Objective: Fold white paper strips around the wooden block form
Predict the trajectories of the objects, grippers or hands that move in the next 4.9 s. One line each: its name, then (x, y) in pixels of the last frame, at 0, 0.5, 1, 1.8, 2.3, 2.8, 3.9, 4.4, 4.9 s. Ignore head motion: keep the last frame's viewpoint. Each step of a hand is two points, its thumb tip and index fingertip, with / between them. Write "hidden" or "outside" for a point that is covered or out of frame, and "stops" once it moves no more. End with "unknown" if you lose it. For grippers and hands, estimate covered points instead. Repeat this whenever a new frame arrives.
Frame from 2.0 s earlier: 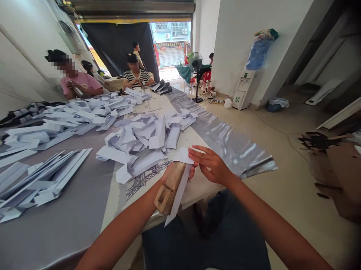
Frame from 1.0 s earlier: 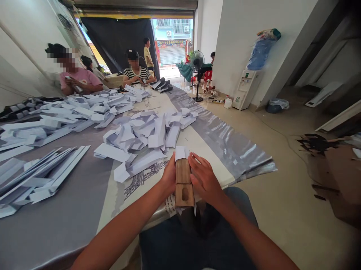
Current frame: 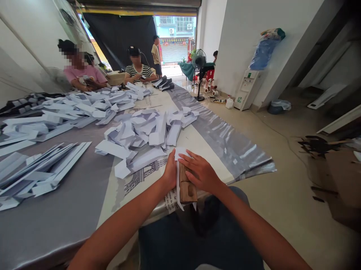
wooden block form: (187, 181) (187, 181) (191, 184) (193, 184) (193, 185) (193, 188) (183, 186) (186, 189) (184, 186)
white folded paper strip: (179, 162) (179, 165) (182, 173) (183, 175) (183, 176) (183, 179) (190, 161) (190, 162) (187, 159)
left hand: (176, 150)/(190, 154) (180, 152)/(188, 156) (183, 153)/(189, 155) (182, 155)/(188, 157) (180, 154)/(187, 156) (182, 155)/(188, 156) (188, 155)/(195, 163) (188, 155)/(196, 164) (185, 153)/(194, 161)
right hand: (188, 172)/(178, 160) (188, 169)/(178, 161) (181, 149)/(180, 152) (181, 152)/(181, 153) (181, 153)/(179, 150) (181, 152)/(174, 149) (187, 151)/(179, 152) (188, 153)/(178, 152) (190, 147)/(179, 148)

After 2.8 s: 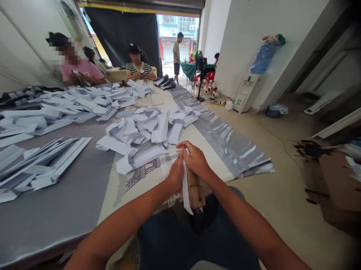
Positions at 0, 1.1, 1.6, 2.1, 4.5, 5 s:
wooden block form: (195, 185) (185, 183) (187, 185) (186, 182) (180, 182) (181, 183)
white folded paper strip: (185, 176) (192, 159) (192, 160) (189, 157) stops
left hand: (184, 152)/(190, 154) (190, 153)/(197, 161) (190, 152)/(198, 162) (187, 151)/(196, 158) (189, 152)/(199, 156) unknown
right hand: (183, 150)/(177, 146) (189, 149)/(181, 149) (190, 151)/(180, 150) (193, 145)/(182, 146) (197, 144)/(184, 146) (198, 144)/(184, 146)

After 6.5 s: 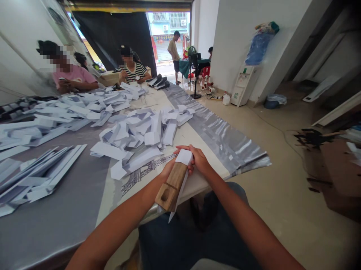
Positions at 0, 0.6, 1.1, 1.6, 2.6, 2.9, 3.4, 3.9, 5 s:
wooden block form: (173, 185) (173, 186) (173, 186) (173, 186) (174, 186) (174, 186) (175, 187) (177, 172) (211, 153)
white folded paper strip: (184, 158) (185, 158) (185, 159) (185, 159) (185, 160) (185, 159) (186, 161) (169, 150) (176, 166)
left hand: (184, 155)/(193, 159) (185, 154)/(193, 159) (186, 152)/(193, 159) (186, 153)/(194, 159) (187, 156)/(193, 160) (186, 156)/(192, 161) (186, 156)/(193, 161) (167, 147)/(176, 149) (170, 147)/(177, 145)
right hand: (190, 144)/(176, 148) (189, 145)/(177, 149) (189, 146)/(177, 149) (189, 146)/(177, 149) (188, 147)/(180, 154) (188, 147)/(180, 153) (188, 148)/(180, 155) (190, 165)/(189, 160) (214, 169)/(222, 155)

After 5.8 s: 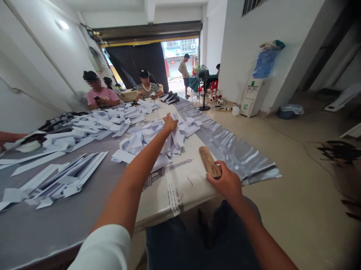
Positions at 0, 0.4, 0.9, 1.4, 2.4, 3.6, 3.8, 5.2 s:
white folded paper strip: (176, 129) (175, 137) stops
white folded paper strip: hidden hidden hidden hidden hidden (165, 161) (178, 154) (158, 165)
bunch of white paper strips: hidden hidden (89, 169) (83, 173) (111, 189) (102, 201) stops
left hand: (180, 122)/(172, 114) (180, 125)/(175, 114) (99, 161)/(89, 152) (88, 184)/(73, 175) (120, 192)/(100, 188) (171, 176)/(179, 176) (181, 172)/(183, 173) (178, 176)/(181, 167)
right hand: (210, 173)/(215, 164) (208, 173)/(215, 164) (207, 172)/(215, 164) (207, 174)/(215, 165) (207, 174)/(214, 164) (208, 174)/(214, 164) (208, 173)/(214, 164) (185, 188)/(178, 184)

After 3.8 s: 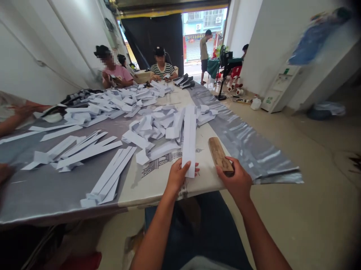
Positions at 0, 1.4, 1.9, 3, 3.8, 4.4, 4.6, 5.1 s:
wooden block form: (220, 156) (221, 154) (221, 154) (221, 153) (190, 152) (183, 154) stops
white folded paper strip: (190, 142) (167, 150) (168, 144) hidden (178, 148) (175, 145) (176, 145) (177, 142)
right hand: (219, 166)/(227, 158) (193, 177)/(187, 172) (200, 176)/(199, 176) (223, 161)/(226, 152) (193, 170)/(194, 157) (193, 175)/(187, 168) (194, 175)/(187, 170) (194, 176)/(187, 171)

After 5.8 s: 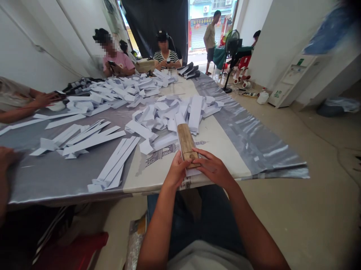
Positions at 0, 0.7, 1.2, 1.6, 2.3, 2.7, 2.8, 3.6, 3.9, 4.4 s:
wooden block form: (188, 146) (187, 146) (193, 149) (199, 154) (199, 154) (197, 146) (197, 144) (183, 104) (186, 107) (190, 106)
white folded paper strip: (179, 125) (179, 125) (185, 125) (201, 182) (201, 181) (200, 176) (184, 113) (174, 80) (176, 87) (182, 101)
left hand: (192, 158)/(191, 147) (191, 158)/(191, 147) (195, 161)/(201, 150) (201, 165)/(208, 157) (203, 162)/(211, 157) (205, 159)/(204, 148) (205, 159)/(203, 147) (187, 120)/(179, 108) (193, 138)/(184, 112) (190, 132)/(180, 118)
right hand: (199, 169)/(192, 161) (195, 168)/(206, 149) (203, 172)/(205, 162) (212, 175)/(218, 175) (210, 183)/(208, 177) (211, 170)/(214, 165) (210, 169)/(212, 160) (191, 130)/(187, 126) (194, 130)/(192, 126) (195, 130)/(194, 124)

